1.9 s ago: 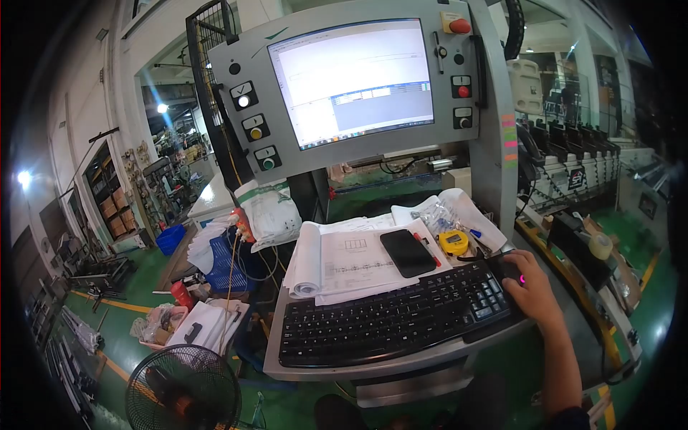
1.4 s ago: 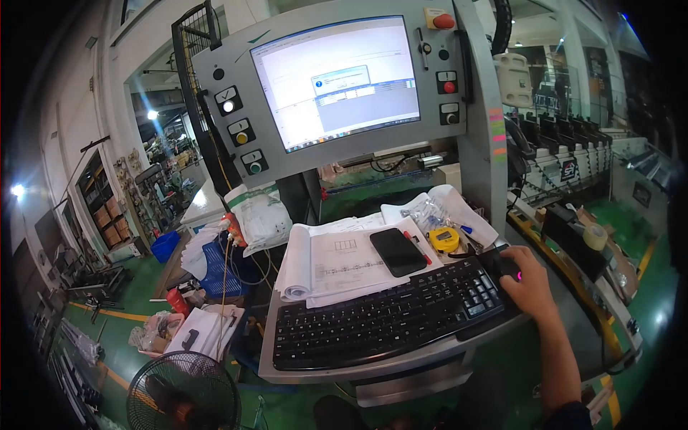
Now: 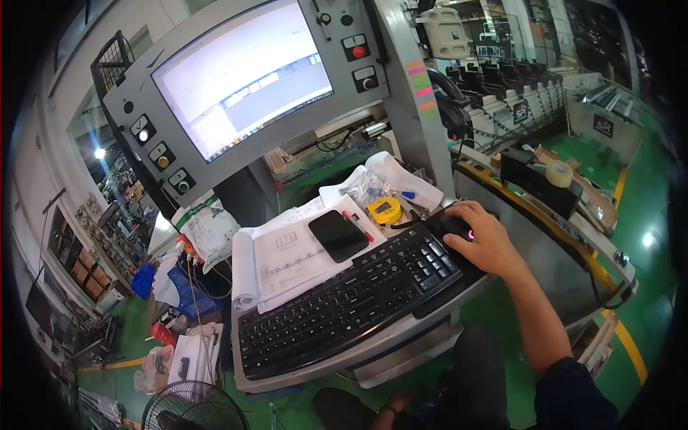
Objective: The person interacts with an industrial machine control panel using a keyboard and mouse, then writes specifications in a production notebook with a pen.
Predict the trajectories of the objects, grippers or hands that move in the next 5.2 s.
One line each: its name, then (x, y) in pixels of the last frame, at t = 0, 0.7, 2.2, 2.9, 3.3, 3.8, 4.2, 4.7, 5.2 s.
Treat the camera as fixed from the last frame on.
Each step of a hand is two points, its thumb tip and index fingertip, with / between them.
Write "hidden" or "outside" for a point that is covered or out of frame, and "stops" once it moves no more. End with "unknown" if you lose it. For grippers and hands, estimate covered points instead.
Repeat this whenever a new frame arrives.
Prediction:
left hand: (418, 393)/(412, 389) (418, 402)/(406, 403) (446, 385)/(441, 383) stops
right hand: (449, 239)/(452, 215) (452, 230)/(455, 212) (454, 242)/(451, 211) (461, 235)/(456, 208) stops

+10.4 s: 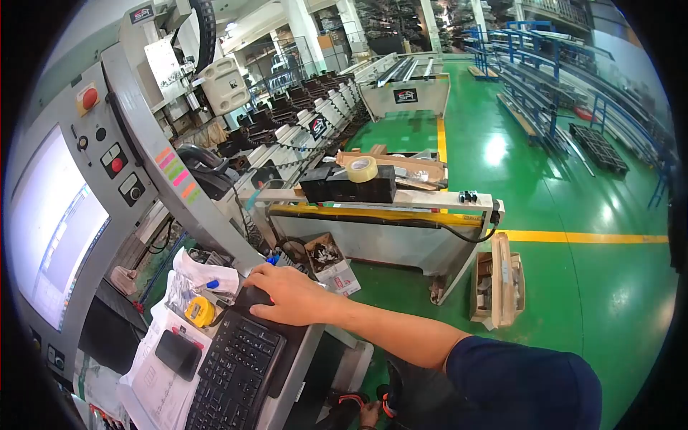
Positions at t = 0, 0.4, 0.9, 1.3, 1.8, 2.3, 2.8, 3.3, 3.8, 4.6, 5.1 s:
black computer mouse: (253, 298) (251, 300) (261, 293) (271, 297) stops
booklet of technical drawings: (159, 383) (159, 383) (159, 383) (159, 383) (136, 396) hidden outside (388, 411) (393, 403) (371, 415) (366, 414)
black smartphone: (178, 354) (178, 354) (178, 354) (178, 354) (166, 348) (178, 349) stops
red pen: (188, 338) (188, 338) (188, 338) (188, 338) (188, 338) (188, 338) (188, 338) (188, 338) (188, 338) (232, 360) (379, 386)
left hand: (376, 399)/(374, 401) (379, 398)/(379, 399) (378, 413)/(372, 398) outside/(121, 423) outside/(97, 416) unknown
right hand: (256, 311)/(250, 284) (255, 310)/(248, 284) (254, 311)/(243, 287) (195, 379)/(175, 350) (180, 360)/(176, 335) outside outside (402, 370)/(404, 370) (208, 339)/(218, 329) (195, 357)/(196, 343) (377, 388)/(378, 389)

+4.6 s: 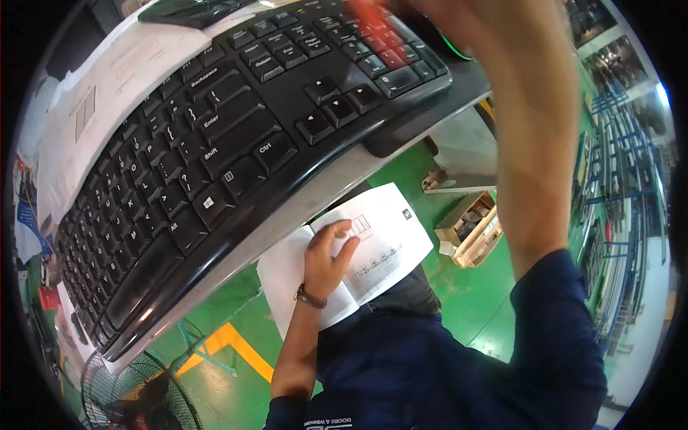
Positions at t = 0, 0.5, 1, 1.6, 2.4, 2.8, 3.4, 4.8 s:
red pen: (376, 27) (392, 230) (411, 217) (407, 222) (382, 231) (398, 228) (423, 213) (445, 218)
left hand: (356, 243)/(349, 226) (387, 264)/(379, 262) (393, 261)/(386, 259) (393, 267)/(383, 264) (388, 276)/(381, 273) (383, 267)/(379, 262) (281, 258)/(264, 250) (249, 285)/(262, 270)
right hand: outside (393, 231)/(388, 232) (394, 215)/(397, 214) (388, 218)/(392, 218) (362, 235)/(365, 229) (382, 229)/(374, 221) (406, 208)/(405, 195) (433, 202)/(426, 213)

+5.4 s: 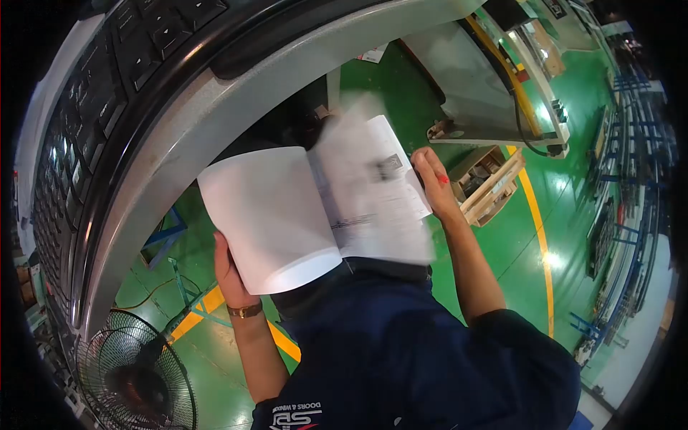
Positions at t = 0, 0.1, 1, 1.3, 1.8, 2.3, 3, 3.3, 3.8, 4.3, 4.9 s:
booklet of technical drawings: (323, 204) (321, 204) (311, 209) (312, 213) (318, 208) (315, 205) (316, 204) (323, 198) (320, 195) (340, 195) (346, 199)
red pen: (437, 173) (433, 174) (358, 181) (319, 199) (310, 199) (345, 187) (356, 186) (430, 164) (415, 200) (436, 181) (436, 179)
left hand: (215, 236)/(234, 216) (214, 235)/(232, 214) (286, 194)/(265, 159) (264, 211)/(255, 177) (278, 214)/(257, 179) (278, 213)/(255, 179) (276, 210)/(254, 178) (292, 206)/(278, 172) (380, 183)/(363, 180) (321, 186)/(329, 192) (279, 202)/(290, 191)
right hand: (416, 155)/(412, 163) (411, 166)/(414, 166) (333, 177)/(333, 169) (299, 202)/(299, 192) (298, 203)/(297, 193) (329, 184)/(332, 179) (341, 181)/(342, 179) (414, 151)/(416, 150) (393, 197)/(401, 188) (424, 169)/(421, 168) (414, 171)/(419, 175)

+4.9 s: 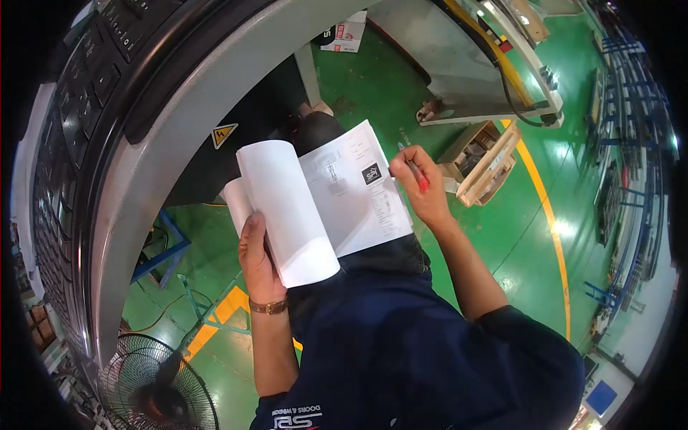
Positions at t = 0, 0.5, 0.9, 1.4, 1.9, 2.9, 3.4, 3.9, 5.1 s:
booklet of technical drawings: (320, 204) (309, 211) (292, 217) (291, 216) (286, 217) (306, 201) (294, 203) (301, 202) (295, 201)
red pen: (415, 170) (418, 165) (415, 166) (421, 165) (429, 160) (429, 154) (387, 184) (351, 230) (365, 205)
left hand: (254, 218)/(265, 203) (214, 240)/(233, 220) (185, 264)/(199, 236) (187, 270)/(199, 242) (185, 281)/(196, 261) (253, 233)/(253, 220) (332, 246)/(330, 231) (350, 247)/(342, 232) (329, 239)/(314, 221)
right hand: (389, 164)/(396, 167) (393, 171)/(404, 166) (391, 175)/(402, 168) (396, 172)/(409, 165) (404, 167)/(416, 161) (407, 160)/(416, 152) (374, 196)/(363, 180) (334, 238)/(324, 219) (351, 190)/(348, 213)

